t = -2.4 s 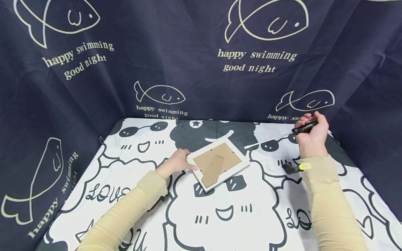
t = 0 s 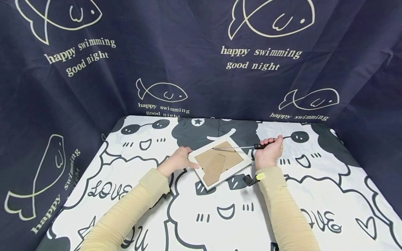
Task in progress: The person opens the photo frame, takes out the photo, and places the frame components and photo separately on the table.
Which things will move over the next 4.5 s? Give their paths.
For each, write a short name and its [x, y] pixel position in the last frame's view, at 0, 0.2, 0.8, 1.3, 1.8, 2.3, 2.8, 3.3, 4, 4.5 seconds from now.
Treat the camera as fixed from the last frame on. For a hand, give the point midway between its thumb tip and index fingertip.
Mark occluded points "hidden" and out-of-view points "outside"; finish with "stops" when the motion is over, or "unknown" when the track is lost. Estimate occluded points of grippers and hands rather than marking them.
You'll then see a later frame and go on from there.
black and yellow screwdriver: [249, 147] [249, 147] [250, 149] [251, 150] [250, 150] [249, 151] [246, 150] [243, 138] [233, 127] [223, 124]
right hand: [281, 138] [284, 138] [282, 143] [285, 145] [283, 148] [279, 149] [274, 145] [268, 129] [251, 107] [238, 96]

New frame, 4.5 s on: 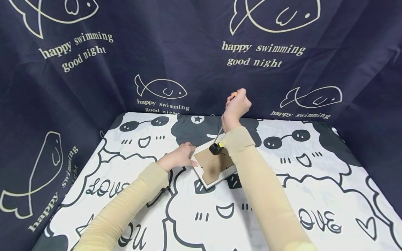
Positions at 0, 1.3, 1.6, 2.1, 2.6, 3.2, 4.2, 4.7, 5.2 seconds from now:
black and yellow screwdriver: [224, 122] hidden hidden [232, 124] [247, 138] [281, 140] [263, 145] [254, 149] [252, 149]
left hand: [201, 157] [201, 157] [200, 159] [200, 160] [199, 160] [200, 160] [194, 160] stops
right hand: [239, 93] [229, 86] [229, 86] [249, 100] [274, 126] [296, 126] [257, 145] [250, 151] [249, 151]

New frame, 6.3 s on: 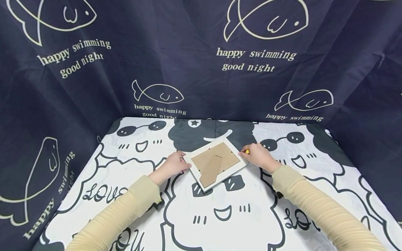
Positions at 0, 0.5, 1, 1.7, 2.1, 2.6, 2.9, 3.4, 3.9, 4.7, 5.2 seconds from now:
black and yellow screwdriver: [247, 151] [247, 152] [248, 154] [251, 157] [252, 159] [253, 160] [253, 162] [254, 163] [254, 164] [251, 149] [250, 145]
left hand: [191, 160] [191, 160] [191, 160] [193, 156] [194, 155] [195, 153] [197, 151] [197, 149] [198, 149] [193, 165] [197, 170]
right hand: [245, 154] [245, 155] [246, 157] [249, 161] [249, 163] [251, 166] [251, 167] [252, 169] [252, 170] [248, 151] [246, 148]

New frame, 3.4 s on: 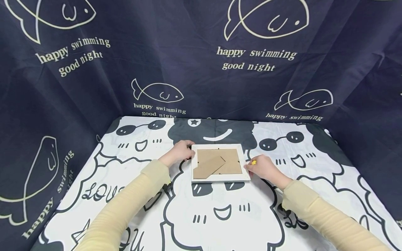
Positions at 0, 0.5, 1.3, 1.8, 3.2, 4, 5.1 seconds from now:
black and yellow screwdriver: [254, 162] [254, 163] [251, 148] [250, 144] [249, 144] [250, 145] [257, 149]
left hand: [197, 149] [197, 148] [193, 164] [197, 169] [198, 171] [200, 172] [199, 168]
right hand: [252, 169] [252, 170] [248, 150] [246, 147] [245, 148] [247, 150] [253, 154]

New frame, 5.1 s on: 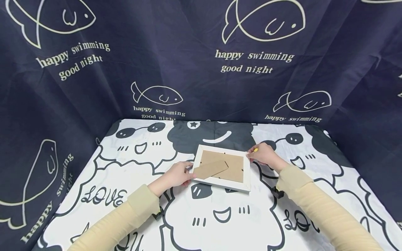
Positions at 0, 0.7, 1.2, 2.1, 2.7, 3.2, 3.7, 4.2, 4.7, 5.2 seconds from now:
black and yellow screwdriver: [256, 151] [259, 155] [260, 157] [270, 175] [271, 182] [271, 183] [271, 184] [270, 184] [282, 171] [279, 151]
left hand: [198, 170] [196, 173] [195, 170] [194, 162] [194, 159] [195, 157] [195, 156] [196, 156] stops
right hand: [252, 156] [256, 160] [257, 162] [257, 169] [256, 174] [256, 176] [255, 177] [255, 177] [261, 157] [277, 124]

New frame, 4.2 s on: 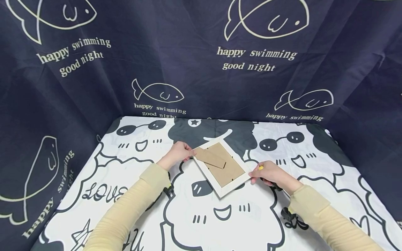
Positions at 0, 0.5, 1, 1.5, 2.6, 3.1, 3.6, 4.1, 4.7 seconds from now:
black and yellow screwdriver: [271, 183] [284, 170] [281, 149] [279, 138] [253, 146] [248, 149] [246, 149] [245, 152] [242, 156]
right hand: [256, 176] [262, 156] [280, 123] [309, 120] [285, 142] [278, 146] [275, 148] [274, 150] [270, 157]

